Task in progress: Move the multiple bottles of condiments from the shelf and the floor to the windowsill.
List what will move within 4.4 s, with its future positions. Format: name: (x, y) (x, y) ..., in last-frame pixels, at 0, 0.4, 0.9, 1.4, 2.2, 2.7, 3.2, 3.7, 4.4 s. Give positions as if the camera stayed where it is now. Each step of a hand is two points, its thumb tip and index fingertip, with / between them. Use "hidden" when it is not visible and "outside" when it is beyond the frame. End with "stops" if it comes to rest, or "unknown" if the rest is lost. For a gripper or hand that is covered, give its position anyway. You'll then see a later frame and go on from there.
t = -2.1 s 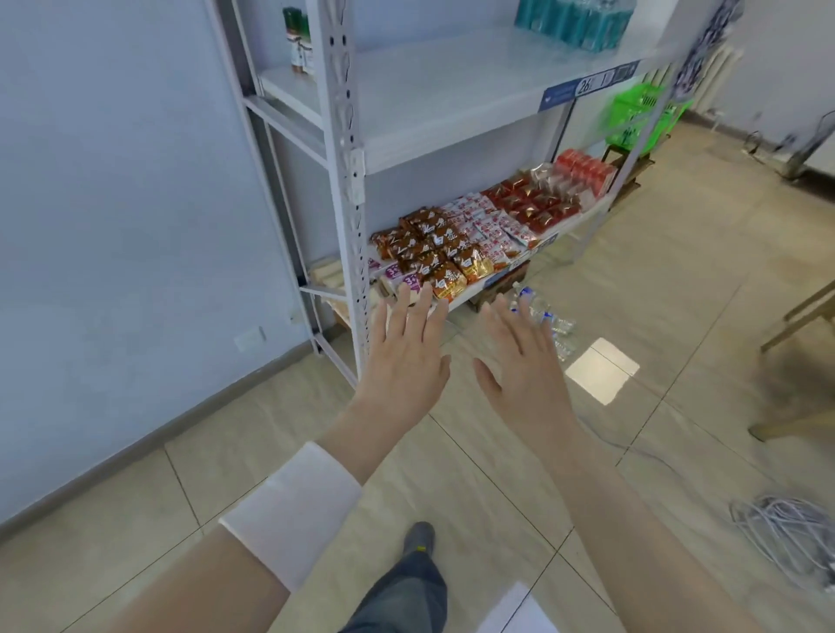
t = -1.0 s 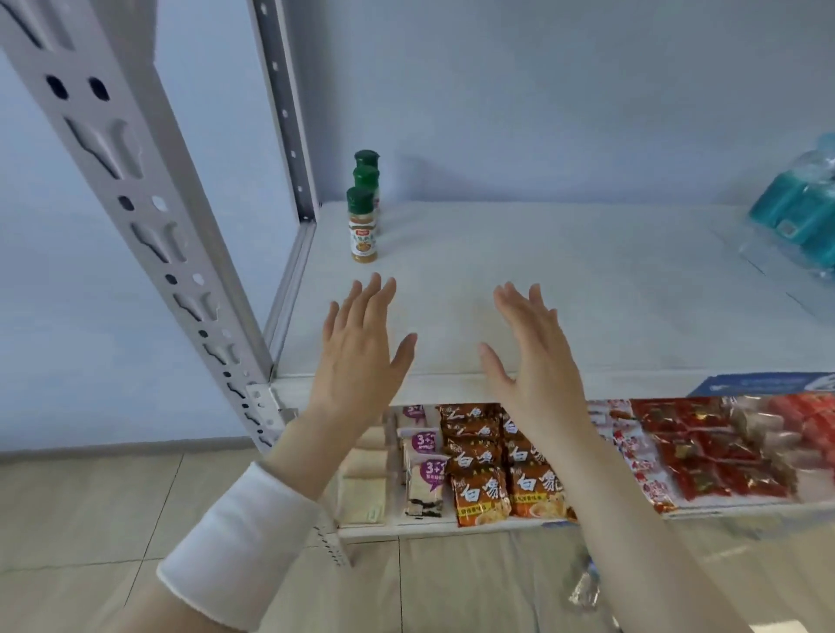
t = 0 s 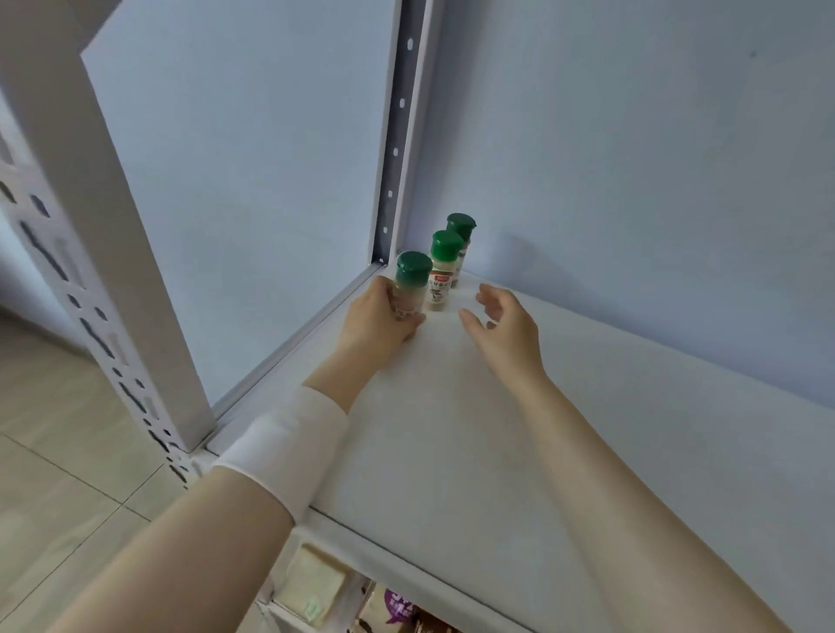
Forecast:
pepper salt shaker with dark green cap: (411, 283) (364, 300) (353, 335) outside outside outside outside outside outside
white spice shaker with bright green cap: (442, 270) (440, 271) (445, 286) (175, 553) outside outside outside outside outside
left hand: (422, 312)/(398, 293) (385, 314)/(363, 300) (373, 344)/(351, 331) outside outside outside outside outside outside
right hand: (460, 311)/(479, 285) (421, 288)/(445, 276) (421, 307)/(439, 288) (160, 596)/(205, 518) outside outside outside outside outside

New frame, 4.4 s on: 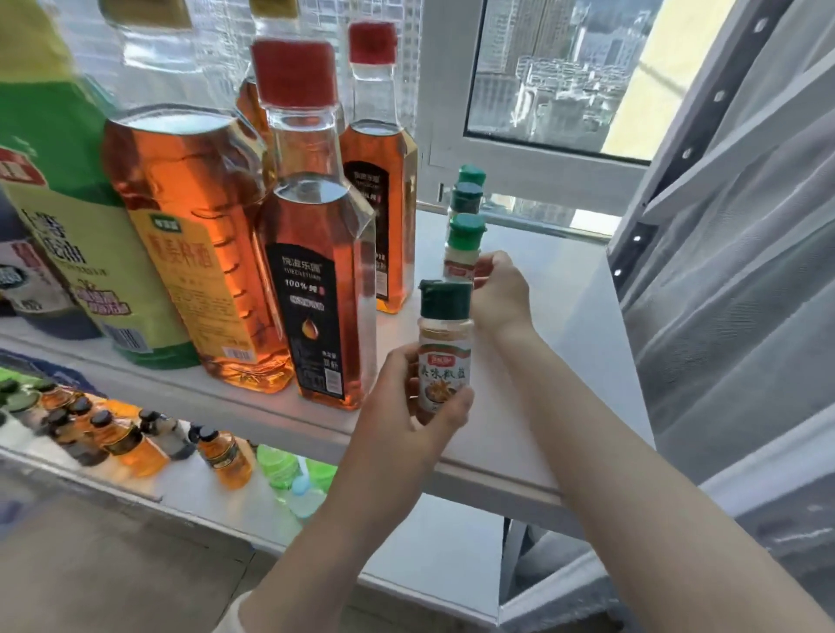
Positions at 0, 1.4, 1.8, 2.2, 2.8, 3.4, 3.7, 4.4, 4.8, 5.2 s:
pepper salt shaker with dark green cap: (445, 350) (453, 281) (446, 281) stops
white spice shaker with bright green cap: (461, 255) (457, 220) (457, 220) (457, 220) hidden hidden hidden hidden hidden hidden
left hand: (474, 394)/(455, 356) (484, 381)/(439, 310) (479, 388)/(445, 316) (461, 457)/(443, 365) outside unknown
right hand: (440, 279)/(467, 263) (446, 262)/(466, 234) (435, 263)/(465, 224) (481, 350)/(532, 310) unknown

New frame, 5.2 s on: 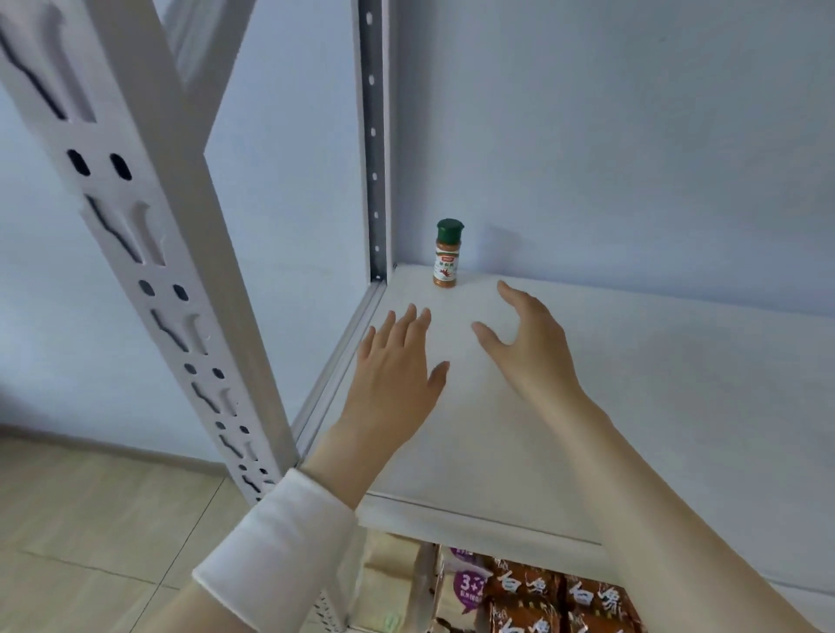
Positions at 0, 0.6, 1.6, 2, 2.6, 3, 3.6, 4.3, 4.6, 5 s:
chili powder shaker with green cap: (447, 253) (448, 252) (476, 364) (272, 571) outside outside outside outside outside outside
left hand: (444, 350)/(422, 296) (415, 298)/(392, 271) (457, 438)/(420, 373) outside/(207, 570) outside outside outside outside outside outside
right hand: (474, 319)/(499, 277) (437, 263)/(458, 242) (459, 395)/(474, 369) (254, 632)/(274, 574) outside outside outside outside outside outside

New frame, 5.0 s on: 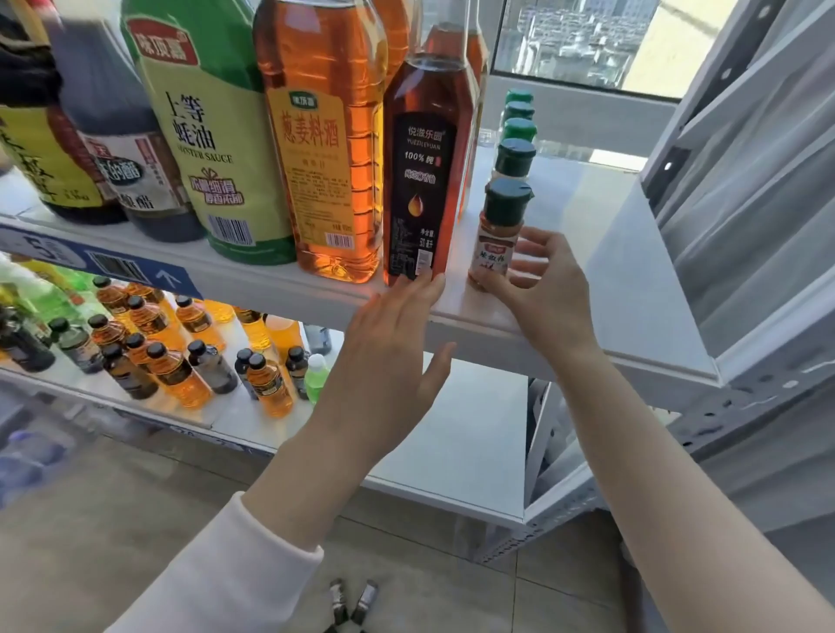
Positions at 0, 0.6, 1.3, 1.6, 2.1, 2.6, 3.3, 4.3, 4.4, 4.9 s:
cumin shaker with green cap: outside outside outside outside outside outside outside (601, 222) (605, 198) (611, 167)
brown spice shaker with green cap: outside outside outside outside outside outside outside (640, 172) (618, 157) (615, 148)
left hand: (452, 341)/(439, 277) (265, 595)/(281, 522) outside outside outside outside outside (636, 252)/(599, 222) (639, 222)/(603, 199) (631, 189)/(606, 175)
right hand: (472, 265)/(516, 228) (351, 602)/(391, 570) outside outside outside outside outside (610, 199)/(625, 188) (613, 188)/(617, 178) (590, 166)/(611, 162)

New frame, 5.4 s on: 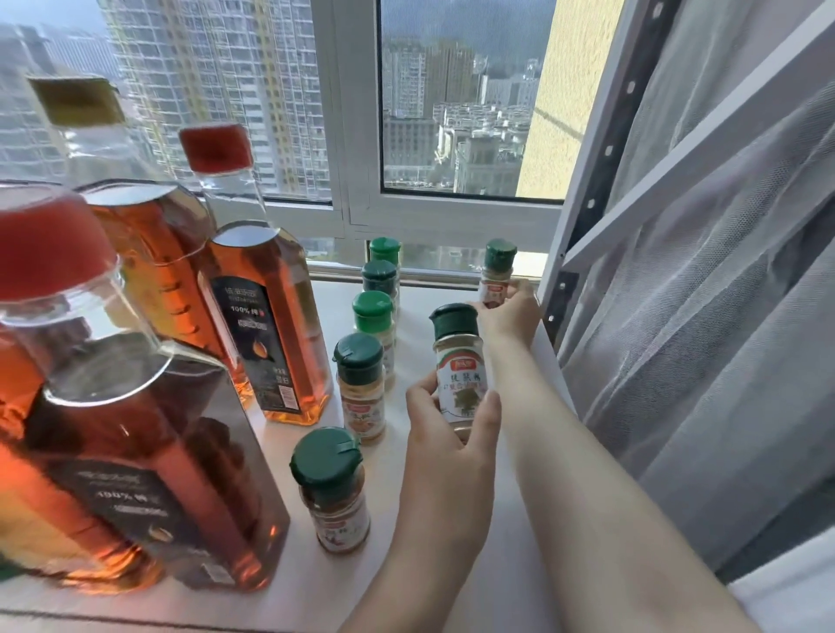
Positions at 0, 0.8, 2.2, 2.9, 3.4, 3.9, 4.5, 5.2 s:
cumin shaker with green cap: (459, 369) (483, 333) (500, 277) stops
brown spice shaker with green cap: (496, 274) (497, 254) stops
left hand: (493, 388)/(465, 364) (498, 381)/(459, 333) outside/(403, 605) outside outside outside outside outside
right hand: (467, 296)/(501, 286) (456, 340)/(477, 314) (484, 543)/(539, 489) outside outside outside outside outside

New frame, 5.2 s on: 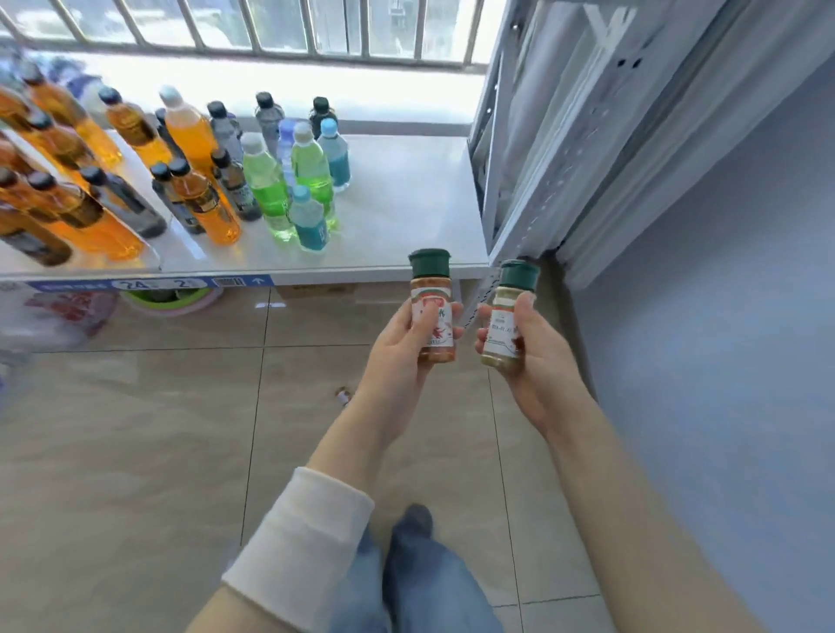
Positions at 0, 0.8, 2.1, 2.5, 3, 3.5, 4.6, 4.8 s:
orange-red spice shaker with green cap: (432, 305) outside outside outside outside outside hidden hidden
ground pepper shaker with green cap: (508, 315) outside outside outside outside outside hidden hidden
left hand: (435, 308)/(451, 297) outside outside outside outside outside (319, 421)/(316, 413) (324, 420)/(321, 414)
right hand: (519, 294)/(493, 300) outside outside outside outside outside (352, 425)/(365, 419) (352, 423)/(366, 415)

